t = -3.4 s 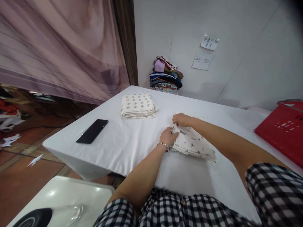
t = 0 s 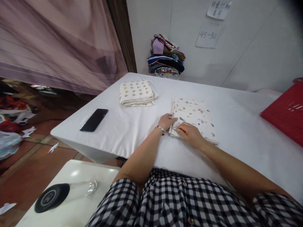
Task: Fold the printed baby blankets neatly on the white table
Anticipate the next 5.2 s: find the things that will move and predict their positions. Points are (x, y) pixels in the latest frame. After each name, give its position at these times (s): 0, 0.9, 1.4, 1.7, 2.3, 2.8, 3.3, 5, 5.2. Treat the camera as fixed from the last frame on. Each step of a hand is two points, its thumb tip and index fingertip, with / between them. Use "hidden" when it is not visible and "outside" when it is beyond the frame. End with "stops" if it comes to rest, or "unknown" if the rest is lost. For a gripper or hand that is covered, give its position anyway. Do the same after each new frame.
white blanket with small prints: (194, 120) (194, 120) (190, 119) (192, 120) (200, 122) (196, 115) (202, 112) hidden hidden
left hand: (177, 119)/(173, 117) (177, 119)/(172, 116) (174, 119)/(171, 114) (175, 119)/(170, 114) (191, 123)/(188, 121) (212, 130)/(205, 121) (211, 125)/(202, 116) (197, 128)/(196, 128) (197, 128)/(197, 128)
right hand: (178, 130)/(177, 132) (174, 132)/(173, 133) (201, 122)/(197, 118) (208, 117)/(214, 114) (211, 115)/(211, 114) (201, 120)/(199, 116) (210, 119)/(206, 108) outside outside

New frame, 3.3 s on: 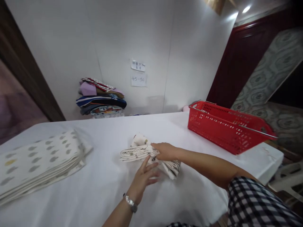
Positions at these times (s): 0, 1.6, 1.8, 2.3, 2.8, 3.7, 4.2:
cream mushroom-print blanket: (40, 163) (40, 163) (40, 163) (40, 163) (53, 161) (136, 170) (151, 151)
left hand: (156, 170)/(150, 157) (148, 177)/(148, 175) (149, 176)/(149, 174) (109, 175)/(111, 168) (79, 169)/(68, 162) (173, 182)/(167, 175) (167, 179)/(166, 172)
right hand: (157, 159)/(150, 146) (224, 110)/(224, 108) (216, 106)/(214, 105) (158, 177)/(154, 181) (130, 193)/(128, 197) unknown

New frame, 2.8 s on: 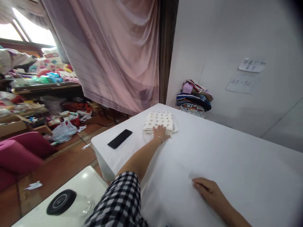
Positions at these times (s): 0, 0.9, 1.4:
cream mushroom-print blanket: (160, 123) (204, 171) (229, 169)
left hand: (169, 136)/(166, 128) outside/(252, 221) outside/(257, 218)

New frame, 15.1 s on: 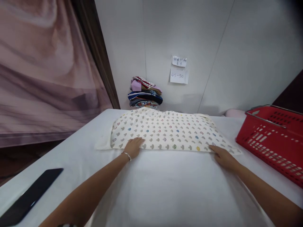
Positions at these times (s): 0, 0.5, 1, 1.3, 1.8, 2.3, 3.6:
cream mushroom-print blanket: (168, 131) (169, 139) (160, 168) (158, 164) (152, 165) (157, 165) (157, 165)
left hand: (137, 147)/(144, 140) (108, 146)/(117, 138) (99, 175)/(111, 161) (155, 168)/(160, 166) (202, 148)/(199, 149) (185, 152)/(183, 147) (185, 154)/(183, 151)
right hand: (217, 156)/(209, 147) (250, 184)/(235, 173) (244, 195)/(234, 189) (220, 151)/(216, 146) (211, 149)/(207, 147) (225, 141)/(225, 140) (192, 162)/(185, 158)

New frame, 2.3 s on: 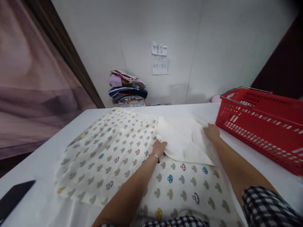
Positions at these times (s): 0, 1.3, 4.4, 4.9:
cream mushroom-print blanket: (144, 159) (142, 160) (157, 165) (163, 155)
left hand: (167, 143)/(165, 138) (163, 145)/(162, 143) (150, 134)/(152, 134) (116, 122)/(122, 119)
right hand: (205, 126)/(205, 125) (170, 152)/(163, 149) unknown

